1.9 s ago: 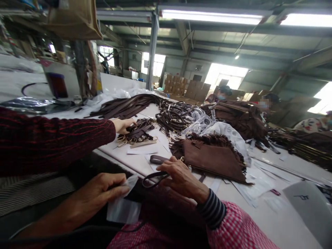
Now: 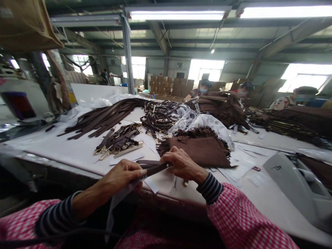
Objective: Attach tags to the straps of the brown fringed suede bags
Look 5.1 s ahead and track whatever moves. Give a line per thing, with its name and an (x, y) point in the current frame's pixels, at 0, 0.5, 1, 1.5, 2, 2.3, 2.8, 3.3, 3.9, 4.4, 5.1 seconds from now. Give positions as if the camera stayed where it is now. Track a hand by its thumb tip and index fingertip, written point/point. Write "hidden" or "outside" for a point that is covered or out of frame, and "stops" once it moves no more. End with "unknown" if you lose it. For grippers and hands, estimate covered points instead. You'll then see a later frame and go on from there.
dark brown wrist strap: (153, 168) (162, 166) (157, 165) (157, 165) (164, 164) (164, 164) (160, 164) (164, 164) (155, 168) (157, 168) (148, 171)
clear plastic sleeve: (118, 199) (152, 172) (147, 167) (148, 170) (152, 168) (154, 167) (158, 165) (160, 167) (150, 171) (156, 169) (136, 179)
left hand: (149, 172)/(141, 185) (170, 164)/(159, 172) (157, 160)/(145, 172) (161, 165)/(150, 169) (169, 162)/(159, 167) (168, 159)/(160, 166) (160, 168)/(155, 174) (168, 167)/(164, 172) (157, 165)/(149, 172) (150, 175)/(154, 173) (161, 167)/(154, 166)
right hand: (167, 173)/(160, 165) (169, 169)/(161, 156) (170, 167)/(164, 158) (171, 166)/(163, 157) (171, 166)/(164, 155) (169, 166)/(163, 155) (173, 164)/(165, 152) (168, 165)/(165, 161) (165, 164)/(166, 165) (166, 169)/(166, 169) (166, 171)/(166, 170)

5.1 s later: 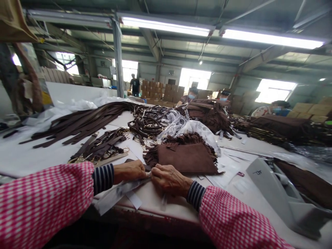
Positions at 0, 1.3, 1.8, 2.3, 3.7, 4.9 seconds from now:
dark brown wrist strap: (132, 183) hidden hidden (138, 182) (135, 184) (141, 177)
clear plastic sleeve: (117, 194) hidden hidden (134, 185) (122, 208) (114, 213)
right hand: (153, 182)/(153, 181) (315, 199)/(321, 206) outside (315, 232)/outside (147, 178)/(149, 180) (149, 167)/(147, 170)

